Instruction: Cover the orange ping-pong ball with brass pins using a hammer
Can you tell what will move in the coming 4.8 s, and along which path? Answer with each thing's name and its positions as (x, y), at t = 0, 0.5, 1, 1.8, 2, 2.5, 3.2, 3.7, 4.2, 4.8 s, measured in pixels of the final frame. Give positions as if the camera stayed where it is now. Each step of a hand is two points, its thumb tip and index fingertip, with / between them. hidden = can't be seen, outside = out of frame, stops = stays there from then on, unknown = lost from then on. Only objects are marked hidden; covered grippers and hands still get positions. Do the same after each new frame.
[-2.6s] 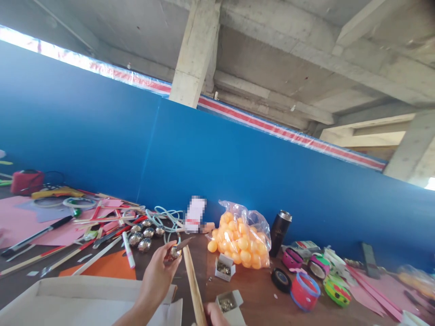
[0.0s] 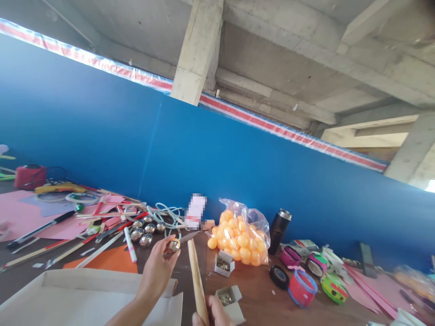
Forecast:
wooden-handled hammer: hidden (197, 279) (197, 280) (196, 281) (193, 281) (194, 282) (192, 283) (190, 290) (188, 297) (188, 304)

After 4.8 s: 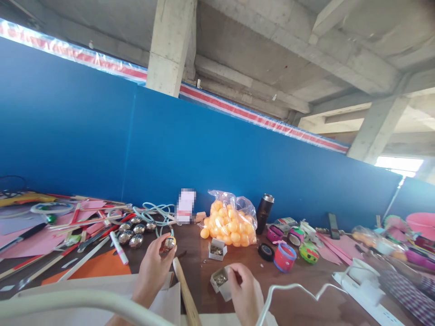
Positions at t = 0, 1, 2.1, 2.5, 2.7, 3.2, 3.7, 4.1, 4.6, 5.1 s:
ping-pong ball studded with brass pins: (170, 243) (175, 246) (177, 248) (177, 248) (177, 248) (177, 248) (177, 248) (177, 248) (176, 249) (181, 252)
small brass pin: hidden hidden hidden hidden hidden hidden (225, 267) (222, 262) (200, 246) (195, 256)
left hand: (173, 246)/(169, 235) (177, 250)/(175, 238) (178, 252)/(177, 240) (179, 253)/(178, 240) (179, 253)/(179, 240) (180, 252)/(178, 241) (179, 252)/(177, 240) (179, 252)/(177, 241) (178, 252)/(177, 240) (184, 257)/(184, 242)
right hand: (232, 269)/(228, 273) (225, 281)/(222, 286) (225, 283)/(223, 288) (227, 283)/(222, 288) (227, 283)/(222, 287) (230, 272)/(227, 280) (225, 265)/(226, 273) (224, 263)/(223, 269) (202, 247)/(200, 255) (197, 256)/(195, 259)

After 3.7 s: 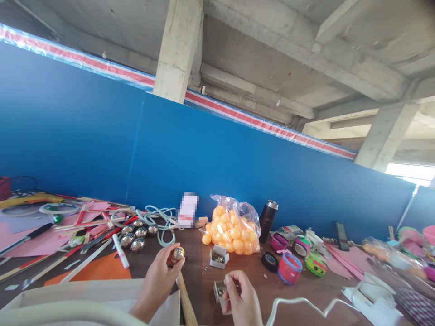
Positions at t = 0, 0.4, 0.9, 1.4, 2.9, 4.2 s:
ping-pong ball studded with brass pins: (178, 254) (178, 253) (177, 254) (182, 258) (190, 269) (189, 270)
small brass pin: (226, 275) (224, 270) (201, 252) (196, 262) (196, 268) (195, 270)
left hand: (180, 258)/(179, 246) (180, 258)/(179, 246) (179, 258)/(179, 245) (185, 263)/(185, 248) (189, 277)/(195, 259) (189, 279)/(196, 260)
right hand: (227, 273)/(227, 283) (226, 271)/(225, 278) (204, 254)/(202, 262) (198, 262)/(196, 266) (199, 269)/(200, 272) (198, 269)/(200, 275)

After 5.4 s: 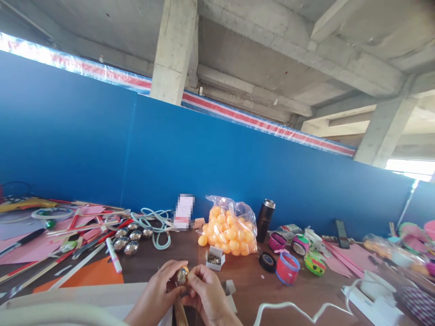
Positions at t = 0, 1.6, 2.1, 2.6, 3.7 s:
ping-pong ball studded with brass pins: (181, 276) (174, 257) (170, 254) (161, 250) (158, 250)
wooden-handled hammer: (180, 315) (180, 315) (181, 287) (182, 278) (181, 270)
left hand: (180, 286)/(190, 265) (177, 262)/(176, 247) (173, 259)/(172, 246) (166, 253)/(163, 242) (166, 251)/(161, 243)

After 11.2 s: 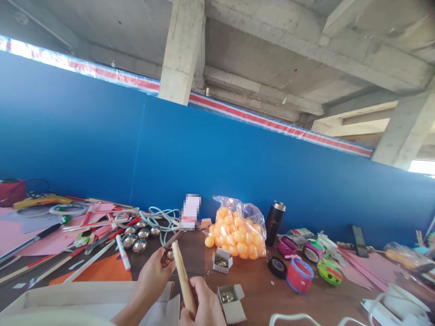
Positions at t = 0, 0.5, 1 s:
left hand: (172, 260)/(173, 257) (174, 266)/(176, 258) (174, 256)/(172, 246)
right hand: (194, 317)/(186, 292) (192, 322)/(188, 308) (192, 308)/(189, 286)

